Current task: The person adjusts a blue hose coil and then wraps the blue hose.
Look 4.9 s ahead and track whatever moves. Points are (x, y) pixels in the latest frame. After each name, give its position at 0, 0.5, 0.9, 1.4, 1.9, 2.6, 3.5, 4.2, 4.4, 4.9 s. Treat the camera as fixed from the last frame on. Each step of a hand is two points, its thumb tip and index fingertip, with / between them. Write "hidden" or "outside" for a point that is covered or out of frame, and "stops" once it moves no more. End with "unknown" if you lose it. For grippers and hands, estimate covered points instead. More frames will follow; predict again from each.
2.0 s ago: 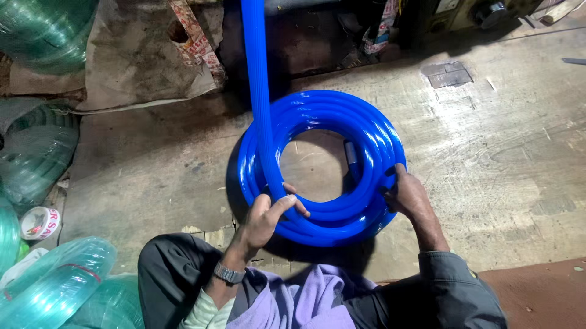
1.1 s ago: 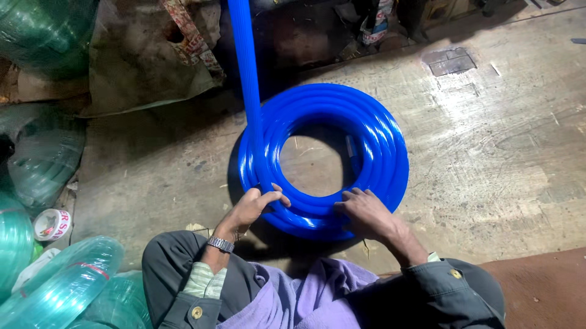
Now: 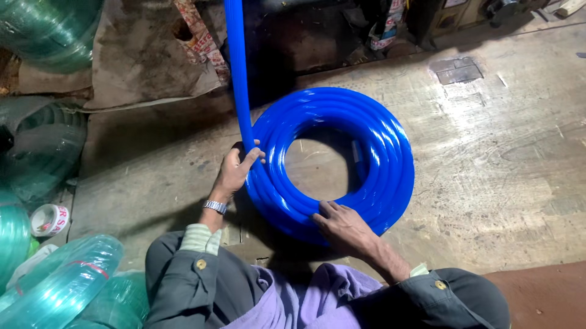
right hand: (321, 229)/(317, 220) (316, 230)/(317, 224) (318, 229)/(316, 222) (315, 227)/(313, 221) (314, 227)/(312, 221) (310, 229)/(310, 222) outside (369, 36)/(375, 21) (361, 50)/(362, 38) (372, 53)/(377, 42)

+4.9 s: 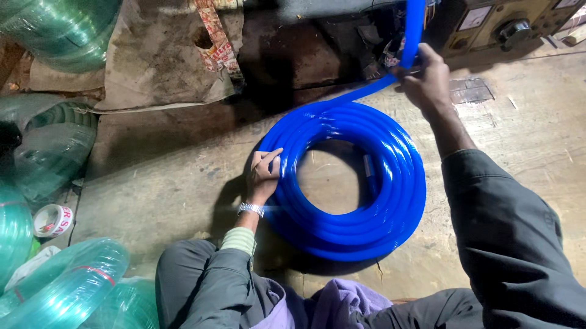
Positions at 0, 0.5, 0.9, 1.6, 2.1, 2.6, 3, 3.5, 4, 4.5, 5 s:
blue hose coil: (339, 128) (342, 127) (341, 128) (341, 128) (341, 128) (341, 128) (343, 129) (340, 128) (343, 127) (349, 127) (352, 127)
left hand: (276, 159)/(282, 150) (276, 159)/(282, 150) (276, 159)/(282, 150) (277, 158)/(282, 148) (277, 158)/(282, 149) (277, 159)/(281, 149) (276, 158)/(281, 149) (276, 171)/(278, 154) (277, 179)/(276, 157) (304, 118)/(313, 108) (306, 118)/(315, 107)
right hand: (395, 69)/(401, 58) (406, 72)/(414, 63) (404, 83)/(407, 72) (414, 93)/(419, 80) (408, 110)/(413, 94) (414, 113)/(417, 102) (414, 129)/(418, 116) (410, 140)/(415, 132) (423, 152)/(431, 136) (418, 168)/(427, 151) (418, 179)/(420, 164)

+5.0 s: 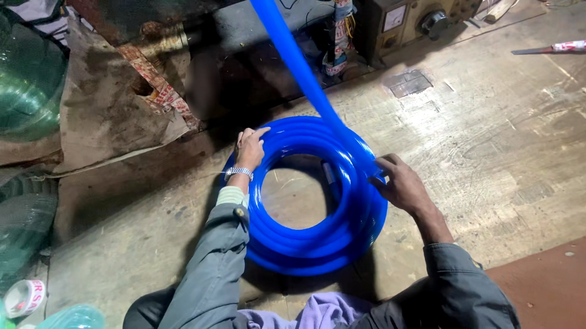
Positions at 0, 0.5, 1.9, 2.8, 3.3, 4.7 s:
blue hose coil: (304, 143) (305, 142) (303, 145) (299, 144) (290, 144) (276, 151)
left hand: (262, 141)/(268, 130) (253, 148)/(254, 139) (285, 188)/(293, 160) (298, 216)/(314, 200) (295, 224)/(312, 212) (228, 233)/(243, 225)
right hand: (371, 180)/(370, 166) (372, 188)/(365, 177) (358, 180)/(365, 172) (370, 193)/(374, 169) (369, 202)/(370, 169) (363, 211)/(379, 187)

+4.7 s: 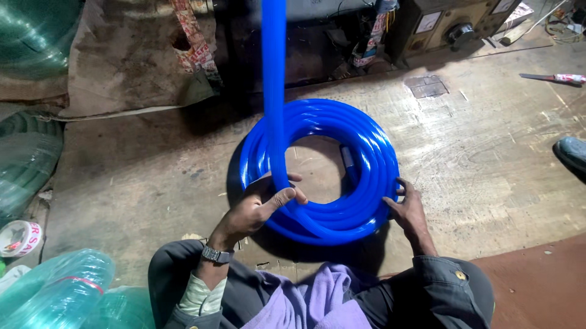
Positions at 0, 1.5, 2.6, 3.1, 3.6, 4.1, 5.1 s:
blue hose coil: (320, 125) (310, 127) stops
left hand: (294, 187)/(300, 185) (275, 186)/(276, 186) (246, 155)/(240, 163) (254, 164)/(242, 164) (251, 159)/(233, 149) (253, 161)/(238, 150) (254, 162)/(243, 145)
right hand: (382, 196)/(398, 177) (349, 233)/(349, 222) (322, 239)/(317, 227) (322, 244)/(319, 237) (316, 243)/(315, 237) (299, 237)/(296, 230) (285, 231)/(279, 220)

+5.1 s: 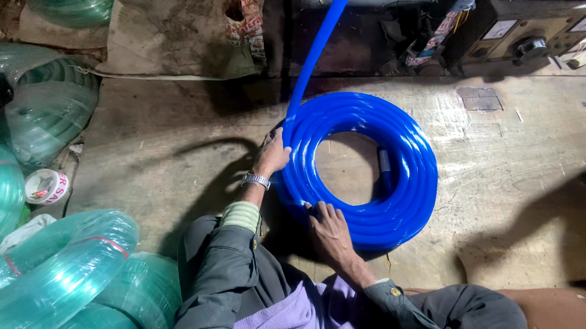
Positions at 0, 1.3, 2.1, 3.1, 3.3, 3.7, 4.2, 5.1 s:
left hand: (290, 147)/(281, 128) (287, 147)/(295, 132) (286, 146)/(293, 130) (286, 148)/(293, 132) (286, 145)/(293, 131) (286, 145)/(293, 132) (286, 148)/(292, 130) (278, 147)/(289, 131)
right hand: (313, 223)/(309, 211) outside (449, 33)/(471, 10) (423, 61)/(435, 48) (436, 57)/(447, 54) (427, 72)/(432, 59) (430, 88)/(441, 76) (430, 109)/(437, 97)

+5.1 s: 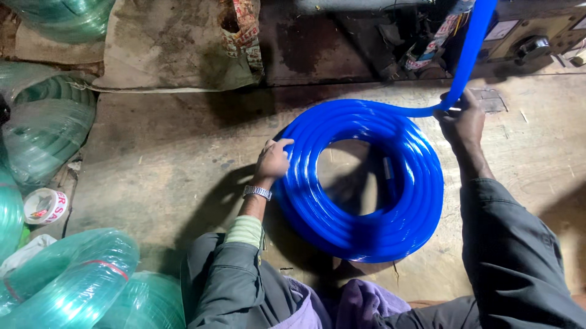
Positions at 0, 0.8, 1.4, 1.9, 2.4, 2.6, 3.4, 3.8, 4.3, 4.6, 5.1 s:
blue hose coil: (358, 127) (358, 128) (363, 128) (365, 128) (363, 129) (363, 130) (367, 130) (367, 130) (377, 134) (397, 146) (392, 142)
left hand: (281, 155)/(291, 139) (291, 174)/(291, 151) (292, 173)/(290, 152) (296, 180)/(290, 156) (295, 183)/(287, 158) (291, 179)/(284, 158) (319, 211)/(289, 172) (319, 214)/(291, 176) (382, 157)/(367, 130) (488, 100)/(431, 48) (447, 147)/(458, 152)
right hand: (435, 112)/(442, 100) (461, 98)/(469, 79) (481, 122)/(488, 107) (491, 131)/(509, 125) (461, 151)/(477, 145) (461, 156)/(475, 147) (453, 172)/(464, 166) (443, 182)/(455, 167) (433, 199)/(444, 174) (432, 204)/(434, 181) (457, 184)/(458, 175)

